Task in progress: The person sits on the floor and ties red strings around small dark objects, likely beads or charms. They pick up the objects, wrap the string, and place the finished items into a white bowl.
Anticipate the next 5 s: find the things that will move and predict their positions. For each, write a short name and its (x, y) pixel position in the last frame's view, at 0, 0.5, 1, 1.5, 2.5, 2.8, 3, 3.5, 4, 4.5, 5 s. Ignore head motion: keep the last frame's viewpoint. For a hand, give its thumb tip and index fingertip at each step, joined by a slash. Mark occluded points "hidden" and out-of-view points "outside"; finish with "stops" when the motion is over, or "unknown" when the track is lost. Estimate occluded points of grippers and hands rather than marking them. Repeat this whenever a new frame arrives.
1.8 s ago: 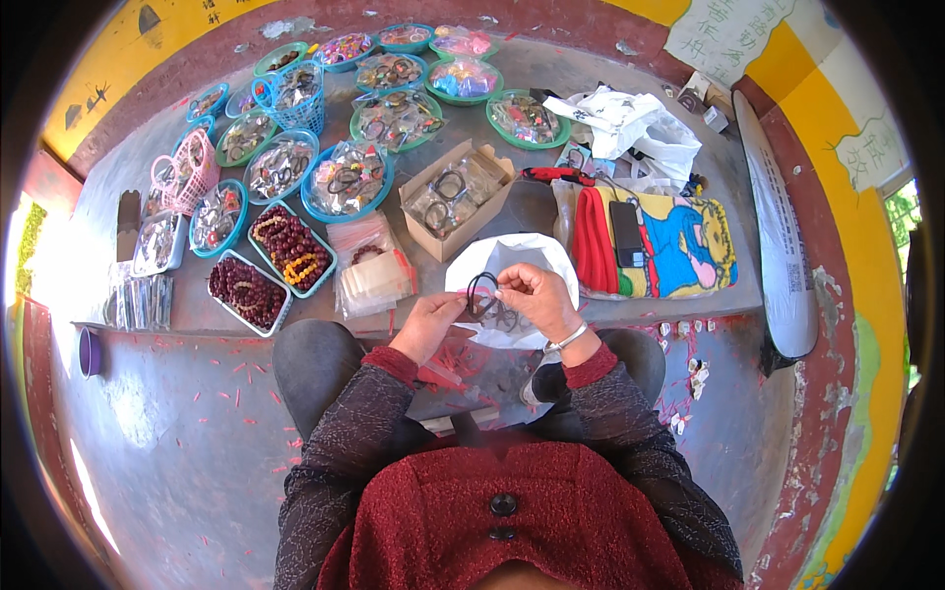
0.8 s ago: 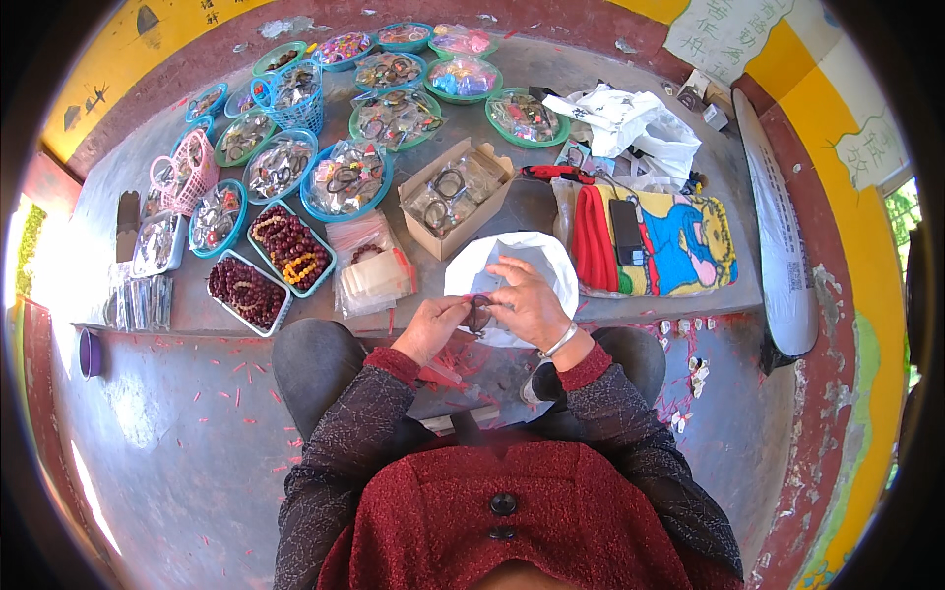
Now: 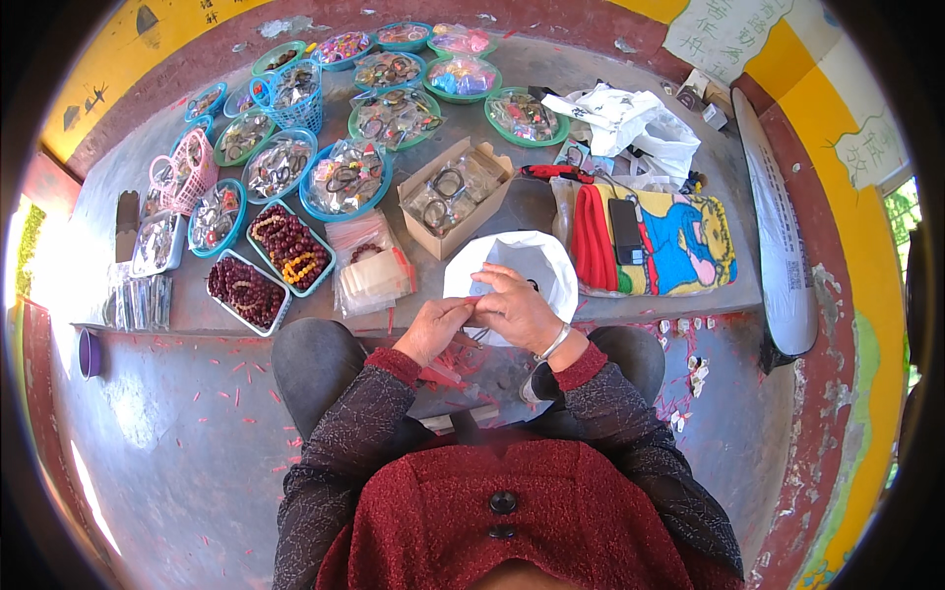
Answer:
small clear plastic bag: (474, 324) (469, 306) (471, 306) (468, 307) hidden hidden hidden hidden hidden hidden hidden
left hand: (467, 306)/(482, 303) (448, 286)/(469, 283) (460, 295)/(470, 288) (453, 291)/(463, 286) (471, 306)/(480, 300) (470, 317)/(477, 306) stops
right hand: (482, 317)/(478, 309) (478, 299)/(481, 291) (487, 290)/(482, 289) (491, 282)/(482, 286) (481, 303)/(481, 299) (481, 307)/(487, 309) stops

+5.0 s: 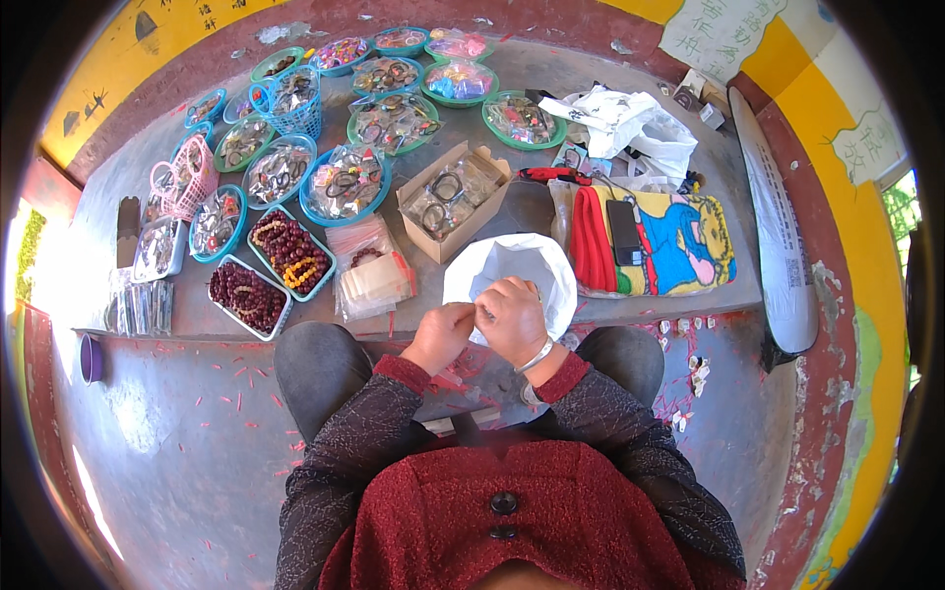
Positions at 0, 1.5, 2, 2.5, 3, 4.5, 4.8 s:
black cord bracelet: hidden hidden (474, 314) hidden hidden (488, 330) (478, 332)
small clear plastic bag: hidden hidden (474, 315) hidden hidden (499, 327) (484, 330)
right hand: (483, 308)/(484, 308) (484, 306)/(489, 308) (486, 298)/(484, 295) (481, 306)/(484, 303) (483, 303)/(488, 301) (535, 320)/(537, 314) (680, 330)/(675, 325)

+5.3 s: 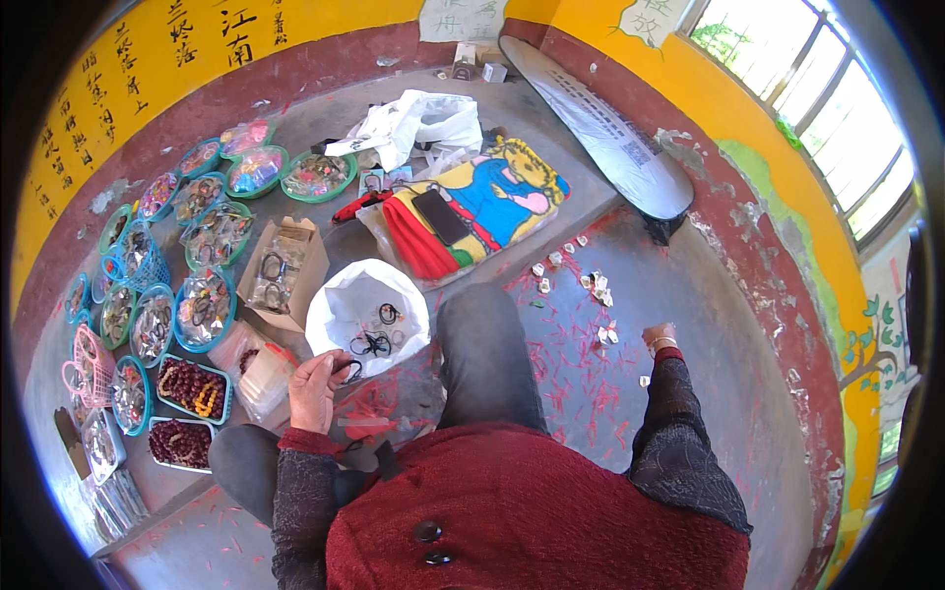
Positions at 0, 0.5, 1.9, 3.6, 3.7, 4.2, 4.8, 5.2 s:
small clear plastic bag: (350, 367) (334, 370) (344, 371) (342, 373) (348, 374) (346, 374) (341, 369) (328, 367)
left hand: (326, 360)/(337, 353) (297, 368)/(307, 358) (319, 366)/(327, 356) (325, 364)/(332, 361) (333, 366)/(341, 364) (325, 363)/(337, 363) (318, 363)/(329, 358) (332, 369)/(329, 357)
right hand: (643, 332)/(645, 336) (358, 339)/(346, 322) (347, 349)/(339, 348) (337, 356)/(336, 353) (339, 359)/(341, 357) (341, 349)/(347, 354) (342, 342)/(344, 345) (344, 357)/(345, 352)

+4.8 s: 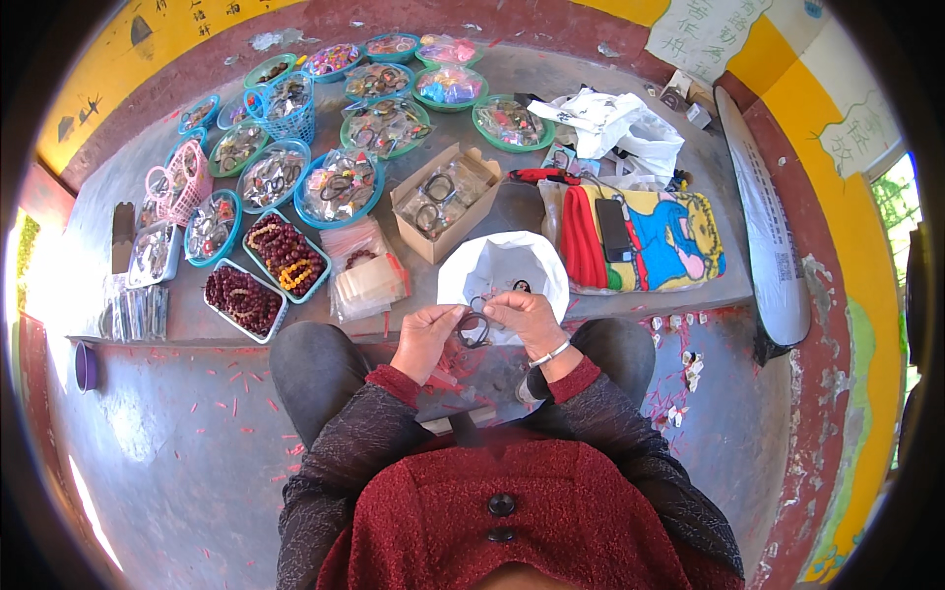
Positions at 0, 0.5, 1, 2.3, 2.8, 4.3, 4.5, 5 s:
black cord bracelet: (472, 329) (469, 321) (483, 336) (446, 202) (478, 180) stops
small clear plastic bag: (472, 327) (463, 320) (482, 334) (446, 202) (478, 180) stops
left hand: (456, 311)/(468, 311) (469, 326)/(470, 311) (466, 331)/(469, 328) (428, 206)/(432, 206) (400, 223)/(408, 223) (378, 295)/(378, 293) (372, 293)/(370, 294) (356, 284)/(353, 288)
right hand: (490, 304)/(488, 307) (487, 321)/(489, 316) (487, 326)/(488, 321) (503, 303)/(496, 302) (496, 312)/(491, 309) (484, 324)/(481, 320) stops

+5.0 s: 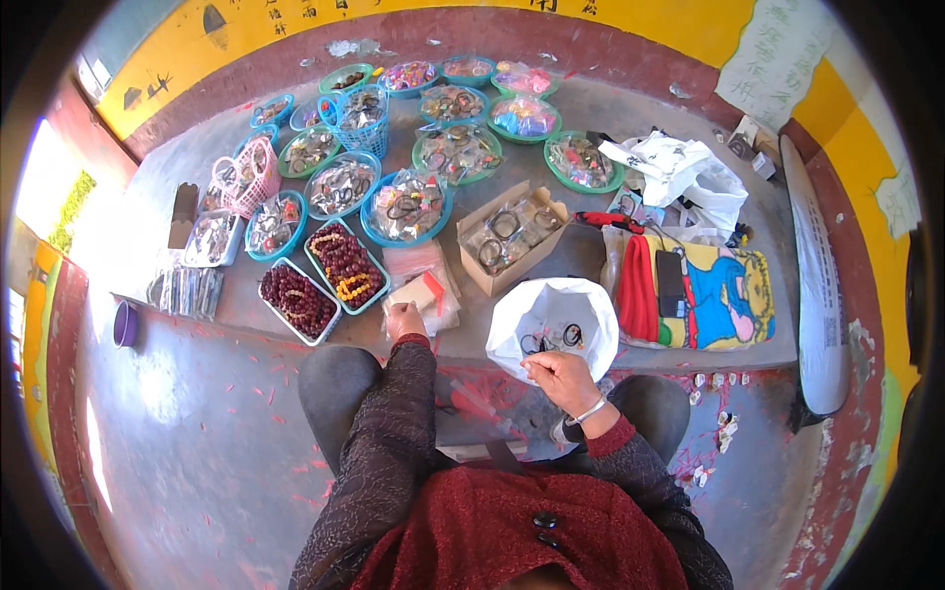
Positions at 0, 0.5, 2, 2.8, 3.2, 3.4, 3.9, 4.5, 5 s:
small clear plastic bag: hidden hidden (506, 306) (525, 338) stops
left hand: (412, 304)/(408, 307) (422, 313)/(405, 301) (502, 329)/(506, 309) (523, 357)/(529, 356) (520, 354)/(527, 353) (520, 355)/(524, 355) (512, 352)/(513, 349) (517, 360)/(518, 356) (505, 348)/(508, 343)
right hand: (531, 368)/(528, 366) (524, 375)/(522, 373) (547, 344)/(537, 339) (537, 360)/(538, 359) (538, 361)/(541, 358) (538, 362)/(540, 355) (547, 358)/(549, 344) (540, 363)/(538, 347) (554, 356)/(555, 335)

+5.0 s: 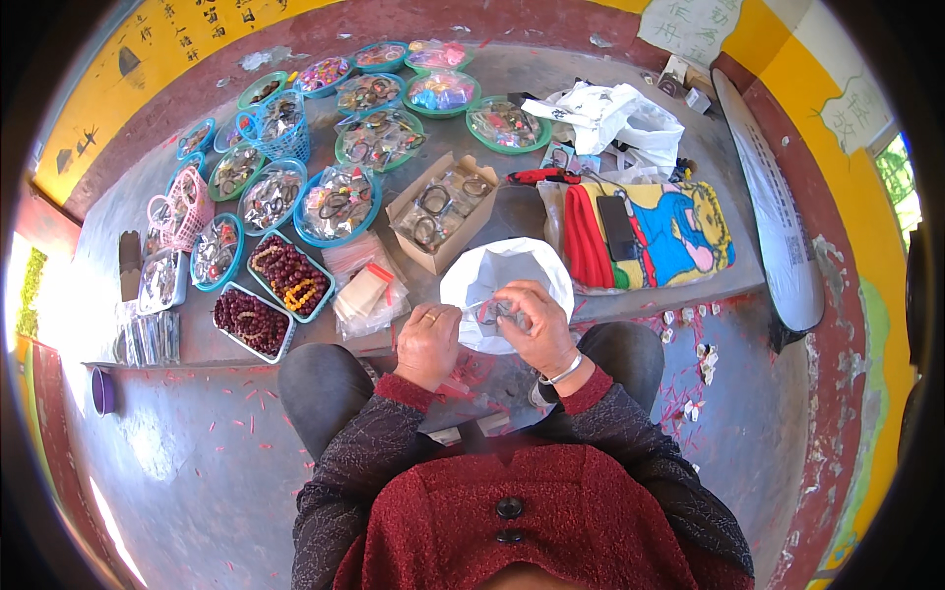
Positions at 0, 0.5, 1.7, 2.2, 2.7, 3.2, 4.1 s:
small clear plastic bag: (478, 311) (479, 325) (475, 335) stops
left hand: (456, 321)/(458, 316) (465, 328)/(467, 322) (472, 338)/(470, 336) (469, 333)/(466, 331) (471, 335)/(468, 327) (466, 333)/(465, 331) (459, 333)/(467, 326)
right hand: (506, 320)/(502, 297) (498, 321)/(494, 316) (494, 332)/(497, 322) (495, 334)/(492, 325) (491, 330)/(490, 331) (494, 330)/(485, 329) (490, 334)/(480, 332)

